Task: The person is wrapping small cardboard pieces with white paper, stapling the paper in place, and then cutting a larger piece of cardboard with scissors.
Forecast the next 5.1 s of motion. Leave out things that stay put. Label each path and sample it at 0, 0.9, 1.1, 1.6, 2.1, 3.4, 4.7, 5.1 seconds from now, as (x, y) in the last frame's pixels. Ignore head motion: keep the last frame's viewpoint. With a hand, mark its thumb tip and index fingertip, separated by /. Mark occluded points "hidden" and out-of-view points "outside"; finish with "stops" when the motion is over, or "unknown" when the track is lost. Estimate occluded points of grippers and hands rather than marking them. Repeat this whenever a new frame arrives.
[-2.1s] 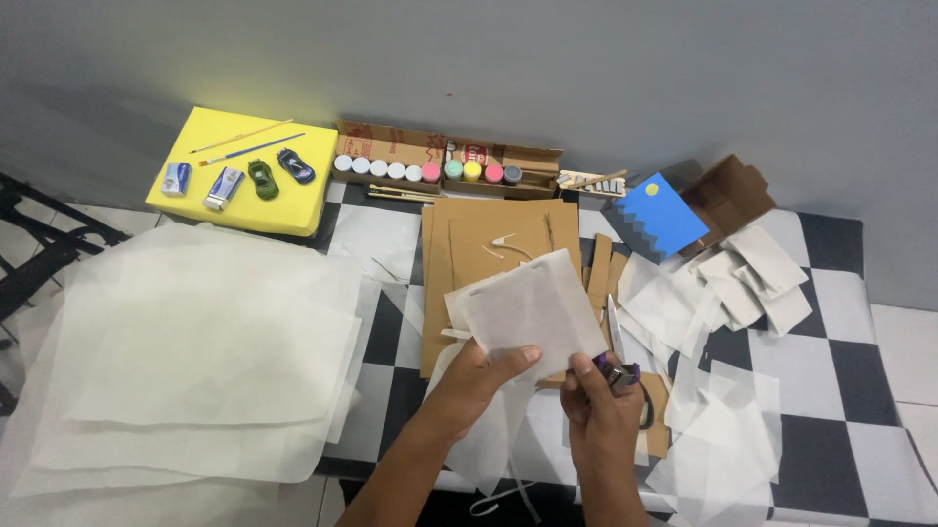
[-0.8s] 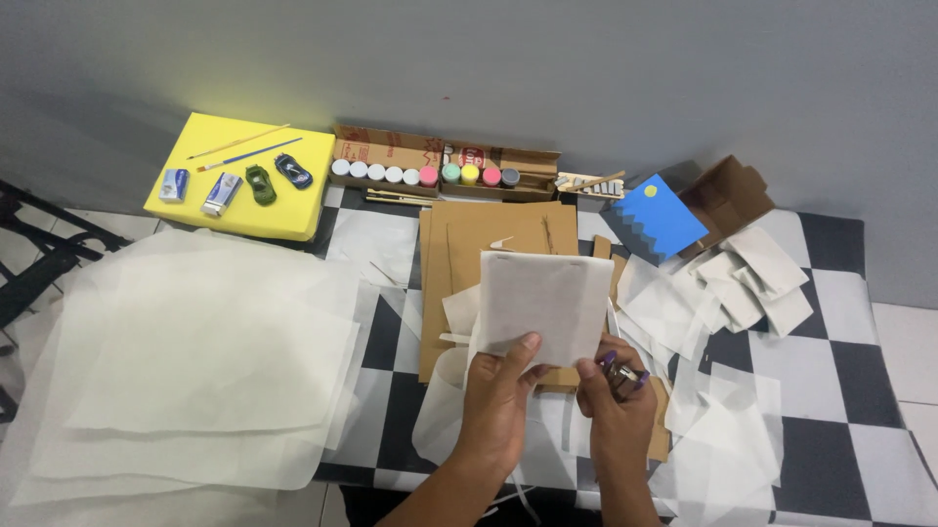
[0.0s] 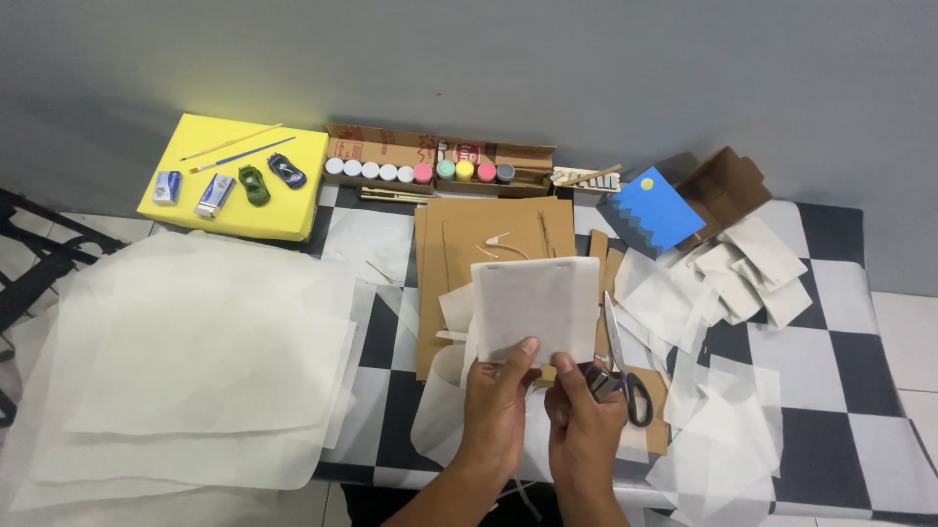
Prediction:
small cardboard piece wrapped in white paper: (536, 312) (540, 297) (537, 294) (548, 306) (549, 311) (552, 327) (541, 313) (551, 322)
purple stapler: (602, 381) (607, 375) (575, 384) (575, 380) (577, 382) (584, 382) (624, 384) (636, 385)
left hand: (534, 341)/(534, 328) (551, 343)/(531, 312) (546, 339)/(526, 307) (550, 352)/(535, 326) (555, 356)/(533, 326) (600, 380)/(589, 358) (556, 361)/(540, 322) (557, 358)/(545, 320)
right hand: (560, 357)/(582, 396) (577, 354)/(576, 375) (596, 381)/(573, 360) (581, 377)/(562, 354) (580, 369)/(569, 364) (581, 381)/(578, 372) (564, 368)/(594, 377) (584, 364)/(604, 373)

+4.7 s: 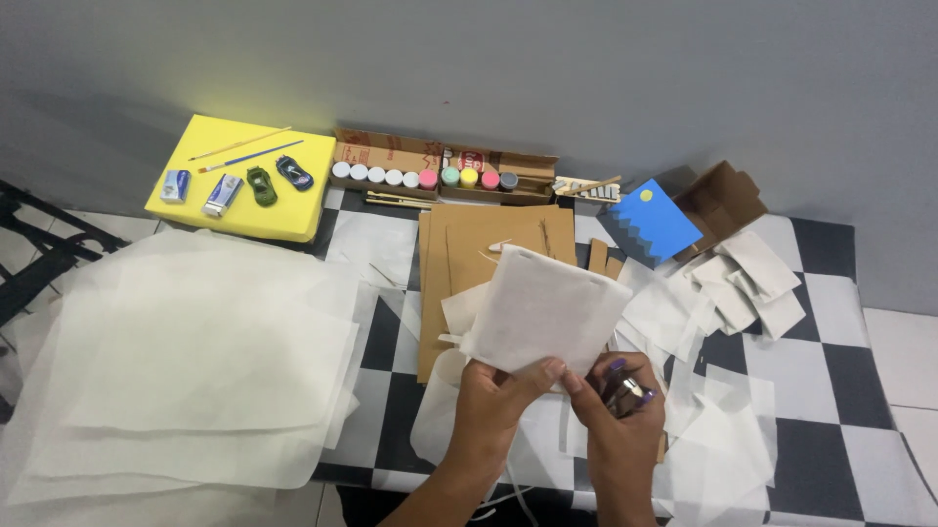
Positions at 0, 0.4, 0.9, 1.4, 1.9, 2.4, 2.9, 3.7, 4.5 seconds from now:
small cardboard piece wrapped in white paper: (545, 318) (555, 327) (555, 326) (573, 328) (574, 331) (589, 323) (576, 319) (582, 330) (583, 336)
purple stapler: (626, 388) (638, 389) (628, 392) (635, 385) (649, 388) (651, 392) (617, 392) (595, 391) (586, 390)
left hand: (560, 363)/(544, 326) (562, 361)/(549, 324) (564, 359)/(553, 332) (574, 371)/(572, 352) (564, 372)/(550, 334) (584, 375)/(566, 355) (568, 358)/(552, 329) (565, 368)/(552, 354) (556, 367)/(549, 373)
right hand: (567, 372)/(596, 382) (587, 368)/(606, 377) (586, 373)/(586, 377) (588, 361)/(603, 397) (607, 362)/(615, 391) (612, 360)/(614, 391) (611, 386)/(605, 372) (604, 376)/(583, 380) (589, 377)/(584, 385)

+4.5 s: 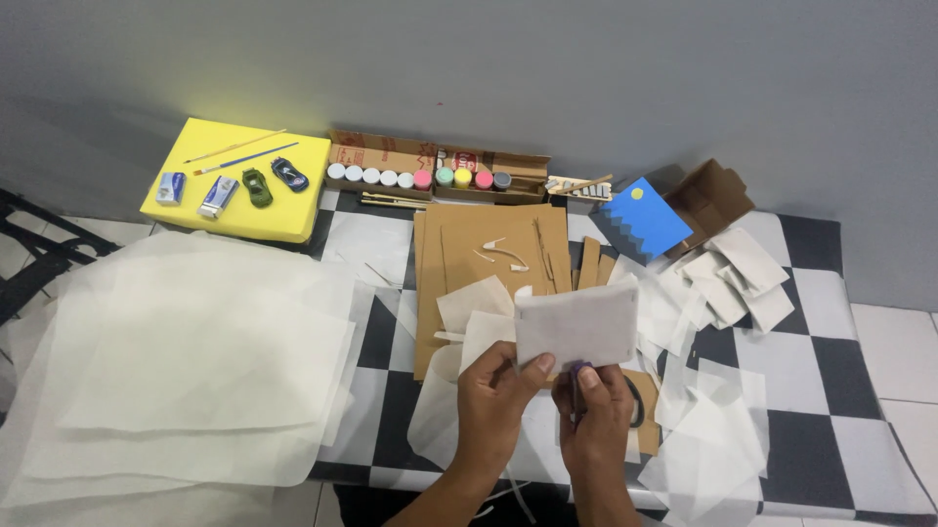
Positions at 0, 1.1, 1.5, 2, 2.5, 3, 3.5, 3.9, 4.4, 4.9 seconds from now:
small cardboard piece wrapped in white paper: (576, 328) (531, 362) (522, 358) (525, 364) (524, 371) (532, 377) (532, 375) (533, 375) (536, 361) (545, 367)
purple stapler: (580, 382) (624, 369) (634, 391) (633, 348) (618, 356) (622, 402) (639, 356) (632, 348) (645, 364) (624, 403)
left hand: (550, 358)/(543, 365) (526, 380)/(515, 356) (540, 359)/(528, 343) (538, 367)/(530, 338) (543, 358)/(527, 342) (547, 358)/(537, 354) (538, 355)/(526, 355) (542, 359)/(530, 360) (523, 371)/(506, 311) (554, 375)/(551, 371)
right hand: (583, 370)/(578, 377) (559, 374)/(603, 386) (575, 359)/(601, 387) (583, 352)/(599, 365) (565, 366)/(598, 363) (571, 361)/(594, 391) (571, 353)/(585, 370) (567, 362)/(605, 360) (575, 369)/(616, 366) (565, 380)/(603, 393)

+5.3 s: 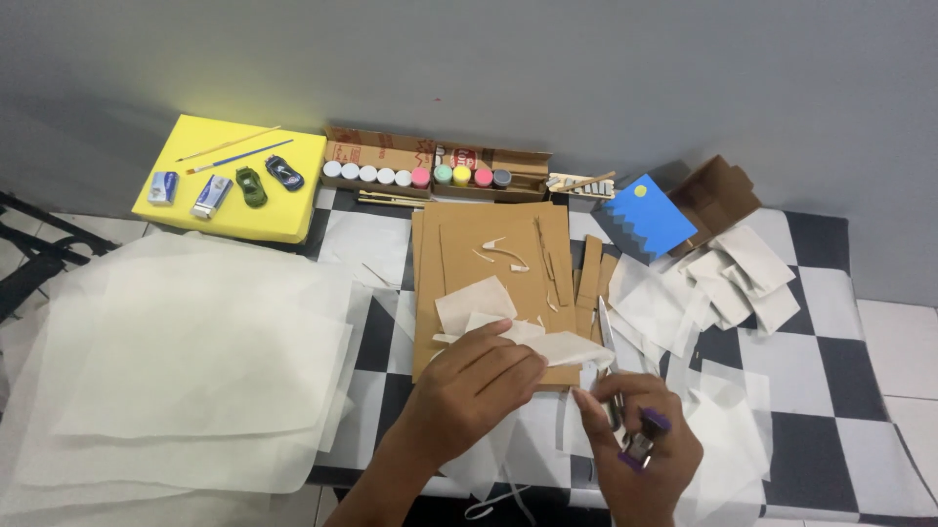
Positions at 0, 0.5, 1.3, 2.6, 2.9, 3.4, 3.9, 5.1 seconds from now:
small cardboard piece wrapped in white paper: (557, 350) (557, 336) (541, 307) (557, 324) (556, 325) (556, 326) (563, 335) (557, 348)
purple stapler: (642, 438) (650, 390) (646, 408) (631, 377) (638, 377) (589, 395) (583, 397) (580, 402)
left hand: (541, 362)/(537, 368) (557, 391)/(564, 383) (535, 342)/(523, 313) (546, 356)/(543, 343) (556, 366)/(552, 344) (557, 369)/(549, 349) (564, 378)/(554, 356) (559, 391)/(555, 373)
right hand: (582, 391)/(624, 430) (584, 367)/(617, 398) (577, 368)/(607, 403) (568, 362)/(602, 382) (568, 365)/(604, 378) (585, 409)/(583, 381) (586, 407)/(586, 385) (585, 414)/(589, 396)

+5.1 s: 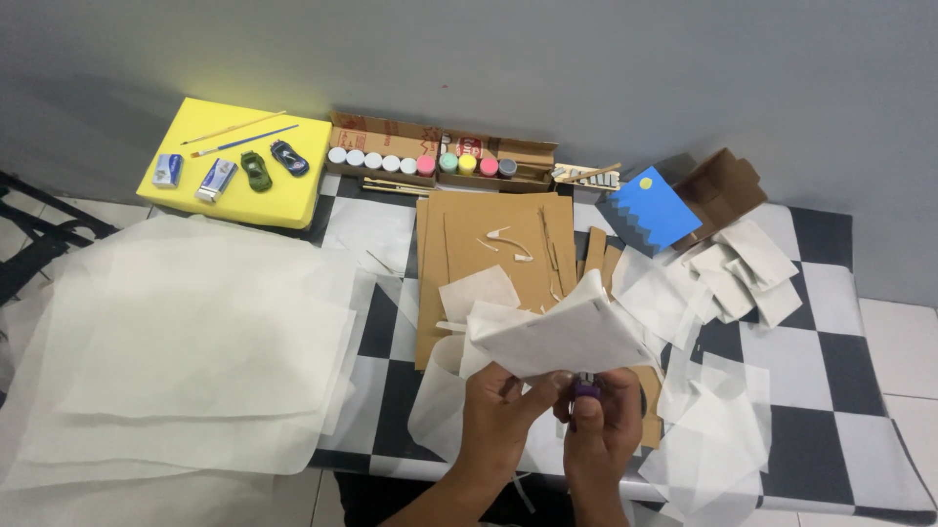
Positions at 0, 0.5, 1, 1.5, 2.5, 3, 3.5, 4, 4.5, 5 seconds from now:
small cardboard piece wrapped in white paper: (564, 334) (567, 336) (554, 318) (537, 322) (631, 305) (754, 263) stops
purple stapler: (585, 389) (586, 397) (585, 398) (617, 367) (688, 343) (826, 342) (589, 371) (551, 370) (532, 311) (544, 319)
long white paper offcut: (454, 388) (454, 388) (454, 388) (454, 388) (454, 388) (454, 388) (488, 377) (479, 354) (339, 288) (353, 280)
large brown cardboard sheet: (501, 274) (501, 274) (501, 274) (501, 274) (501, 274) (501, 274) (501, 274) (501, 274) (501, 274) (483, 289)
left hand: (565, 377)/(561, 360) (565, 379)/(564, 361) (555, 372)/(551, 347) (522, 359)/(526, 338) unknown
right hand: (590, 401)/(593, 383) (590, 396)/(600, 384) (593, 401)/(594, 375) (594, 357)/(601, 346) (667, 339)/(670, 333) (792, 324)/(806, 341) (579, 376)/(584, 368) (514, 369)/(540, 380) (504, 323)/(546, 306) (512, 327)/(538, 319)

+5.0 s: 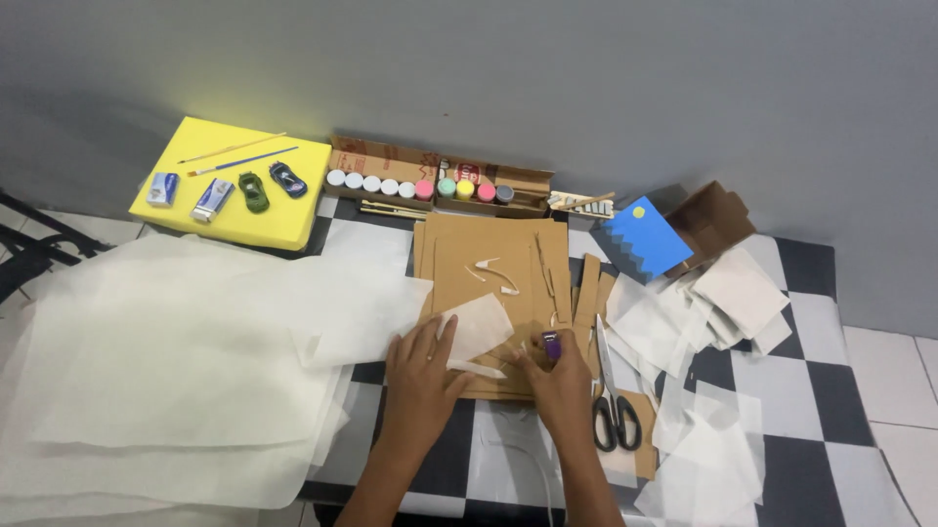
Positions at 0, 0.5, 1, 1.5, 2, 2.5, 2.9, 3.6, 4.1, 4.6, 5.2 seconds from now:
purple stapler: (550, 346) (577, 345) (598, 347) (613, 383) (602, 366) (582, 351) (582, 351) (582, 351) hidden hidden hidden
large brown cardboard sheet: (488, 313) (493, 317) (511, 293) (516, 276) (513, 302) (480, 307) (480, 307) (498, 306) (531, 337) (547, 299) (559, 314)
black-handled scissors: (610, 389) (610, 389) (610, 389) (610, 389) (610, 389) (610, 389) (625, 370) (627, 367) (606, 354) (627, 328) (677, 329)
small white paper square: (476, 326) (466, 365) (477, 417) stops
left hand: (472, 373)/(454, 320) (443, 344)/(424, 304) (473, 314)/(468, 297) (472, 300)/(464, 281) (461, 325)/(461, 297) (441, 320)/(428, 296) (441, 324)/(429, 300) (460, 331)/(450, 304) (487, 354)/(485, 330) (518, 387)/(514, 362) (484, 371)/(479, 337)
right hand: (512, 350)/(538, 343) (529, 357)/(553, 354) (561, 346)/(567, 349) (588, 406)/(606, 359) (566, 393)/(578, 354) (585, 383)/(593, 362) (613, 415)/(628, 393) (608, 417)/(613, 378) (566, 393)/(581, 359) (575, 365)/(595, 342) (611, 358)/(633, 344)

